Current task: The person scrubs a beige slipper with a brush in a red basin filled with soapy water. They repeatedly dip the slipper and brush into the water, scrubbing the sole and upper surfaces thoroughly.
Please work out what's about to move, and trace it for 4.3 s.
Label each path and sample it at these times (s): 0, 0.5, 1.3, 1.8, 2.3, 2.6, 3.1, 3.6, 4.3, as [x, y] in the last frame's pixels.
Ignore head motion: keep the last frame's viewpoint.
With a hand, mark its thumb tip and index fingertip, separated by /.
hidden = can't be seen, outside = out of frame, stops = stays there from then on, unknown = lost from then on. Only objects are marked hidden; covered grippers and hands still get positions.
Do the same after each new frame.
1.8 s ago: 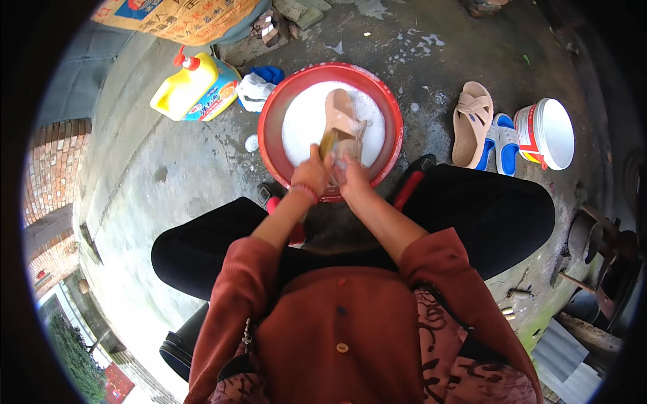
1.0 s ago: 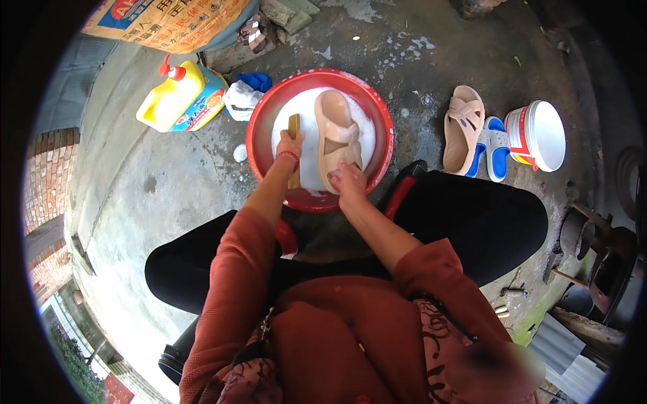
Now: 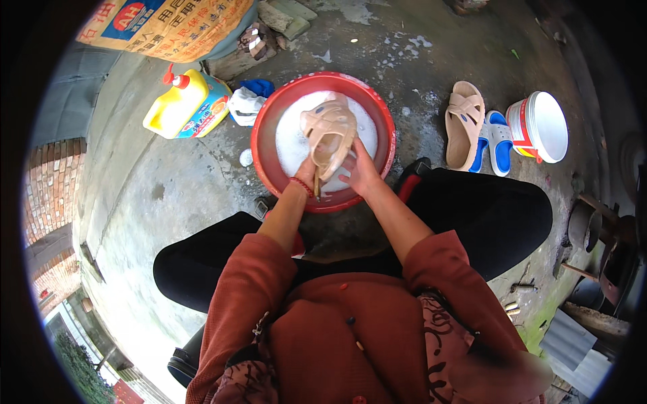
beige cross-strap slipper: [330, 134] [350, 137] [333, 157] [322, 162] [317, 162] [323, 161] [321, 160] [326, 159] [318, 149]
wooden scrub brush: [315, 174] [303, 153] [318, 133] [307, 124] [298, 129] [312, 128] [318, 140] [317, 124] [329, 152]
left hand: [322, 145]/[331, 148] [306, 154]/[300, 153] [317, 137]/[314, 121] [306, 129]/[305, 116] [297, 135]/[297, 123] [308, 141]/[311, 122] [313, 154]/[319, 132] [317, 139]/[314, 117] [323, 166]/[321, 140]
right hand: [358, 133]/[344, 139] [364, 132]/[340, 147] [344, 154]/[330, 163] [336, 161]/[328, 172] [333, 164]/[325, 173] [339, 159]/[326, 169] [336, 157]/[326, 166] [341, 151]/[327, 158] [340, 151]/[326, 159]

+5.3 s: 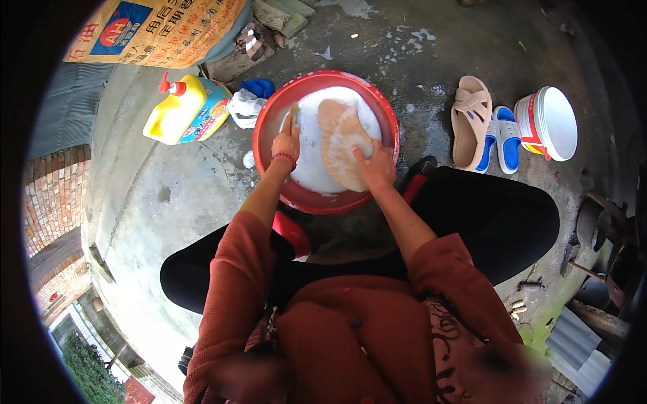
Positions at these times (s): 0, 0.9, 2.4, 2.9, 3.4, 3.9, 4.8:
beige cross-strap slipper: [344, 144] [343, 145] [333, 150] [332, 154] stops
wooden scrub brush: [291, 123] [333, 157] [339, 145] [330, 144] [336, 143] [334, 142] [328, 141]
left hand: [297, 127]/[289, 113] [333, 164]/[328, 146] [331, 155]/[332, 133] [330, 152]/[329, 133] [331, 150]/[332, 132] [327, 150]/[332, 131] [325, 147]/[325, 128]
right hand: [354, 153]/[371, 143] [351, 157]/[366, 142] [341, 165]/[355, 152] stops

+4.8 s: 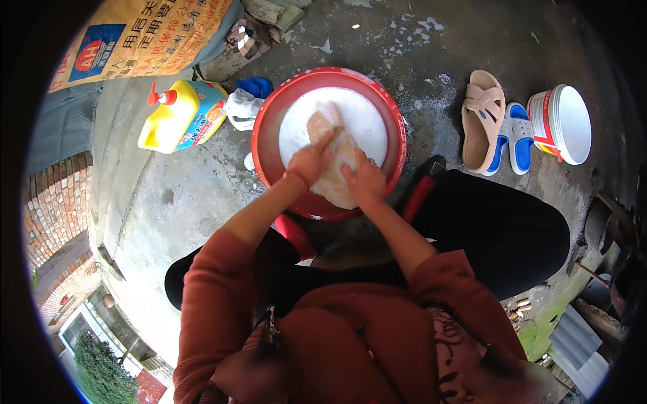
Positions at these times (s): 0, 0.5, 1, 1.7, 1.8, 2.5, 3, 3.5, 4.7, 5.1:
beige cross-strap slipper: [334, 157] [335, 156] [333, 155] [332, 156] [332, 156] [335, 152] [343, 141] [340, 152] [340, 156] [339, 157]
wooden scrub brush: [332, 140] [344, 142] [339, 142] [312, 120] [313, 119] [330, 155] [287, 131] [319, 110] [341, 136] [323, 121]
left hand: [328, 147]/[328, 126] [337, 149]/[339, 127] [334, 151]/[338, 127] [314, 137]/[310, 117] [314, 129]/[309, 109] [327, 171]/[325, 147] [295, 137]/[281, 123] [324, 120]/[314, 106] [340, 150]/[333, 128] [327, 131]/[316, 113]
right hand: [343, 167]/[357, 151] [342, 168]/[357, 153] [342, 165]/[357, 151] [341, 164]/[355, 149] [341, 164]/[355, 148] [345, 158]/[358, 143] [354, 155]/[364, 135] [345, 170]/[356, 150] stops

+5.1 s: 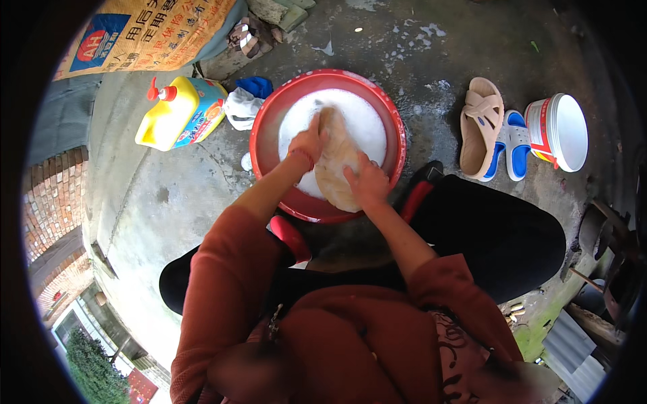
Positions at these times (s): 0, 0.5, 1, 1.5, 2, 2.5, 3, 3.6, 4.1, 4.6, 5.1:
wooden scrub brush: [322, 122] [328, 118] [342, 125] [341, 128] [326, 131] [332, 135] [333, 138] [332, 138] [332, 133] [329, 130] [323, 129]
left hand: [326, 133]/[316, 114] [331, 128]/[322, 109] [340, 139]/[336, 117] [339, 142]/[335, 120] [326, 147]/[320, 124] [330, 151]/[325, 127] [329, 154]/[325, 130] [328, 152]/[324, 129] [329, 149]/[324, 127] [327, 149]/[321, 124] [321, 144]/[314, 122]

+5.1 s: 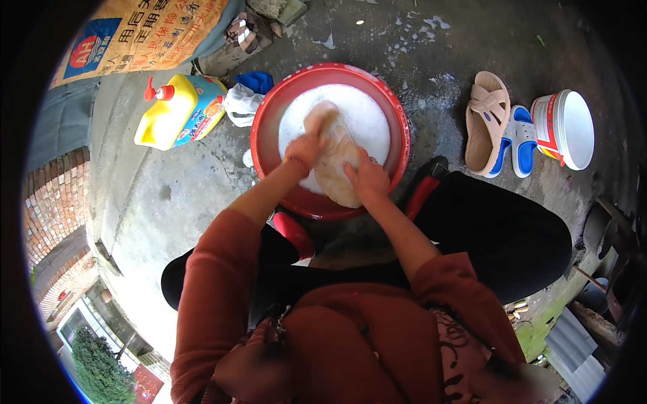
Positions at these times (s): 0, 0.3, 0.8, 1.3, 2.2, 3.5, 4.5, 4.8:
beige cross-strap slipper: [335, 155] [335, 155] [336, 152] [322, 163] [280, 150] [273, 155] [288, 151] [284, 156]
wooden scrub brush: [327, 123] [334, 127] [311, 115] [282, 134] [230, 142] [232, 140] [276, 146] [310, 130]
left hand: [325, 138]/[318, 117] [333, 146]/[326, 120] [318, 107]/[315, 100] [288, 127]/[276, 129] [246, 149]/[231, 150] [248, 146]/[228, 139] [256, 151]/[249, 143] [258, 151]/[252, 142]
right hand: [345, 166]/[360, 149] [345, 164]/[360, 149] [346, 161]/[361, 144] [338, 164]/[340, 144] [367, 121]/[373, 121] [275, 120]/[275, 129] [285, 160]/[286, 140] [305, 138]/[307, 124]

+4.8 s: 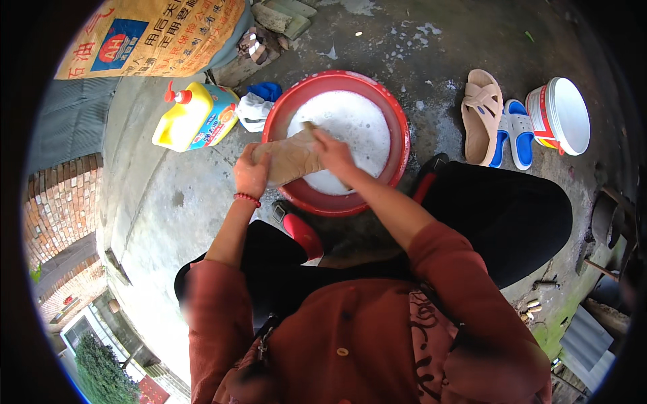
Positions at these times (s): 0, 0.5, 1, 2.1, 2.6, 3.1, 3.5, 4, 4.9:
beige cross-strap slipper: [291, 158] [298, 155] [295, 157] [291, 155] [298, 157] [295, 153] [290, 152] [290, 145] [296, 147]
wooden scrub brush: [315, 134] [264, 149] [326, 138] [297, 131] [324, 130] [298, 130] [319, 135] [274, 152] [290, 140]
left hand: [267, 153]/[261, 146] [262, 158]/[258, 151] [254, 149]/[260, 148] [256, 145]/[261, 145] [262, 147]/[268, 142] [261, 142]/[267, 137] [247, 144]/[255, 144] [240, 133]/[248, 138] [253, 135]/[257, 138]
right hand: [311, 142]/[312, 130] [273, 162]/[270, 146] [323, 143]/[327, 131] [301, 142]/[301, 129] [322, 135]/[324, 121] [301, 145]/[302, 128] [310, 149]/[311, 133] [280, 173]/[279, 152] [297, 156]/[297, 138]

